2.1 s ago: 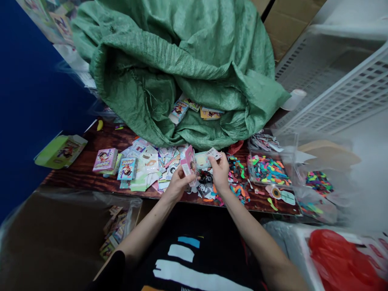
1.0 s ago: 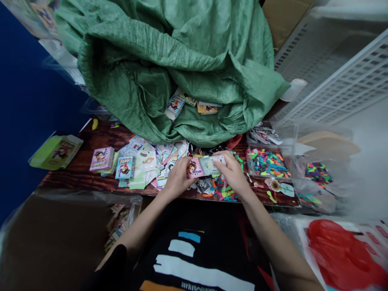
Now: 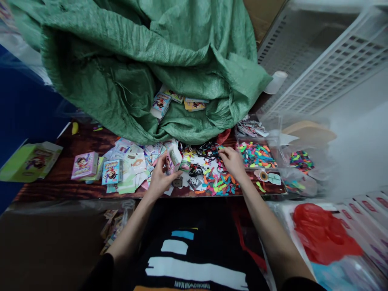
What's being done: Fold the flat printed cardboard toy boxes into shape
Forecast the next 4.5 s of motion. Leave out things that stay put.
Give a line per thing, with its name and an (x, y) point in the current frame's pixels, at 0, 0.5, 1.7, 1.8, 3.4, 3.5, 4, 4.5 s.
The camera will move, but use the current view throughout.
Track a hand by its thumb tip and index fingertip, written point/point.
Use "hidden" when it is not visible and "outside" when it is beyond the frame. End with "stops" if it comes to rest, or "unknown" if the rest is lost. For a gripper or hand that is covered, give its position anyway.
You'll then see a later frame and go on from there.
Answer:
pink cartoon toy box: (172, 159) (176, 169) (188, 174) (187, 172) (187, 182) (185, 174) (180, 176) (169, 175)
left hand: (181, 171)/(171, 155) (182, 178)/(175, 159) (189, 186)/(187, 167) (189, 184)/(185, 164) (190, 201)/(189, 172) (187, 189)/(183, 167) (182, 186)/(178, 169) (174, 184)/(166, 167)
right hand: (220, 154)/(216, 155) (217, 172)/(216, 174) (201, 163)/(202, 164) (197, 166)/(195, 166) (208, 155)/(205, 157) (207, 155)/(203, 158) (195, 183)/(188, 187) (195, 176)/(207, 171)

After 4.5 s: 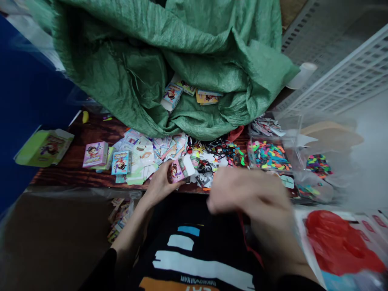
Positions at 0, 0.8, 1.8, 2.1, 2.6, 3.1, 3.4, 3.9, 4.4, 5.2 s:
pink cartoon toy box: (179, 170) (173, 170) (181, 168) (175, 168) (210, 143) (200, 113) (196, 123) (199, 156) (196, 169) (191, 170)
green woven sack: (167, 50) (167, 50) (167, 50) (167, 50) (167, 50) (170, 34) (172, 44) stops
yellow cord bracelet: hidden (232, 149) (209, 146) (210, 146) hidden hidden hidden hidden hidden hidden
left hand: (183, 180)/(176, 162) (181, 178)/(173, 161) (186, 178)/(180, 161) (183, 178)/(176, 161) (213, 157)/(210, 142) (206, 121)/(200, 114) (203, 133)/(196, 123) (205, 169)/(201, 152) (190, 177)/(192, 160) (195, 178)/(189, 161)
right hand: (210, 174)/(224, 169) (236, 144)/(239, 149) (206, 147)/(203, 144) (209, 147)/(206, 147) (224, 140)/(219, 137) (223, 146)/(221, 141) (228, 147)/(225, 141) (223, 149)/(219, 149) (226, 154)/(228, 155) (197, 162)/(189, 157)

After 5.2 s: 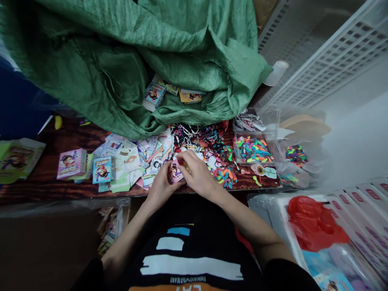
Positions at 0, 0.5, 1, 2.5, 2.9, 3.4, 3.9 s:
pink cartoon toy box: (176, 171) (179, 173) (183, 166) (188, 180) (184, 183) (97, 166) (95, 167)
left hand: (181, 179)/(175, 161) (184, 182)/(177, 163) (187, 178)/(177, 158) (182, 182)/(177, 157) (180, 184)/(185, 170) (87, 166)/(73, 152) (137, 162)/(133, 148)
right hand: (180, 163)/(172, 158) (196, 178)/(188, 176) (185, 178)/(186, 174) (190, 166)/(190, 170) (187, 177)/(186, 175) (185, 176)/(184, 176) (185, 177)/(181, 179)

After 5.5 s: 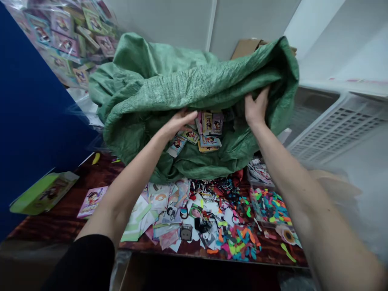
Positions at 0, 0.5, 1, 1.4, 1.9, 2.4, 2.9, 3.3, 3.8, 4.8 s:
yellow cartoon toy box: hidden (191, 132) (191, 132) (191, 132) (179, 173) (194, 234) (176, 164) (171, 188) (182, 224) (195, 242)
green woven sack: (191, 101) (180, 93) (175, 101) (175, 111) (181, 129) (181, 129) (179, 131) (183, 141) stops
light blue cartoon toy box: (210, 141) (210, 141) (210, 141) (211, 164) (216, 170) (216, 170) hidden hidden hidden hidden
purple cartoon toy box: (216, 124) (204, 133) (194, 140) (205, 156) (211, 164) (211, 164) hidden hidden hidden hidden
yellow cartoon toy box: (207, 122) (207, 122) (187, 128) (190, 144) hidden hidden hidden hidden hidden hidden
left hand: (197, 113)/(196, 107) (166, 50)/(182, 47) (179, 88)/(183, 89) (175, 133)/(176, 128) (183, 181)/(180, 171) (198, 250)/(191, 217) (182, 177)/(174, 163) (177, 204)/(168, 182) (185, 243)/(178, 214) (197, 269)/(197, 228)

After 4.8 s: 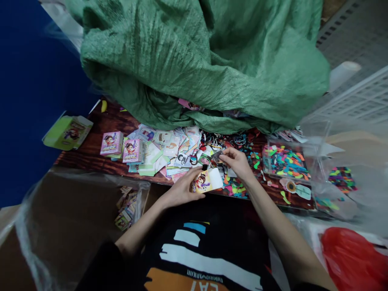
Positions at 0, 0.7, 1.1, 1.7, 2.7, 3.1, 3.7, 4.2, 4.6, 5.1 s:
yellow cartoon toy box: (204, 181) (164, 177) (155, 152) (159, 148) (193, 167) (198, 168) (204, 165) (206, 173) stops
bunch of cards with dark picture card: (217, 157) (185, 157) (169, 140) (176, 143) (220, 148) (212, 162) hidden hidden hidden hidden
left hand: (205, 197)/(207, 171) (164, 181)/(170, 168) (154, 155)/(158, 150) (154, 150)/(161, 146) (193, 181)/(192, 157) (195, 177)/(199, 157) (210, 177)/(206, 156) (207, 187)/(206, 163) (204, 187)/(207, 163) (205, 183)/(208, 164)
right hand: (218, 155)/(222, 157) (187, 158)/(190, 159) (172, 139)/(171, 141) (179, 142)/(181, 142) (224, 144)/(228, 146) (211, 159)/(214, 163) (250, 168)/(250, 173) (245, 172)/(247, 174) (246, 171)/(250, 175) (217, 173)/(214, 172)

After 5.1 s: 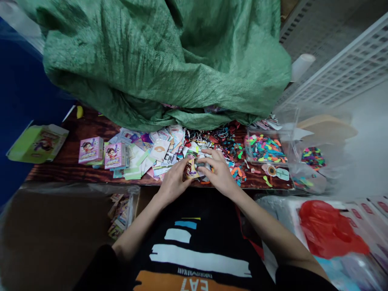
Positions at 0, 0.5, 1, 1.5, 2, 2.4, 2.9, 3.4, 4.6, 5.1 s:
yellow cartoon toy box: (193, 167) (190, 167) (184, 161) (181, 164) (184, 167) (185, 166) (185, 166) (187, 145) (171, 96) (171, 93)
green woven sack: (167, 58) (167, 58) (167, 58) (167, 58) (167, 58) (167, 58) (167, 58) (167, 58) (153, 24) (152, 7)
black cord trinket: hidden hidden hidden (243, 137) (211, 146) (203, 144) (210, 143) hidden hidden hidden
left hand: (191, 177)/(192, 159) (188, 177)/(188, 158) (186, 172)/(182, 153) (185, 177)/(180, 157) (184, 178)/(184, 157) (184, 177)/(183, 156) (185, 176)/(185, 156) (191, 159)/(188, 140) (175, 106)/(171, 96) (177, 102)/(172, 93)
right hand: (200, 166)/(197, 165) (229, 144)/(226, 148) (236, 137)/(239, 138) (246, 128)/(247, 129) (209, 141)/(209, 142) (201, 148)/(201, 141) (210, 144)/(208, 140) (212, 134)/(206, 130) (218, 135)/(212, 139) (192, 112)/(187, 112)

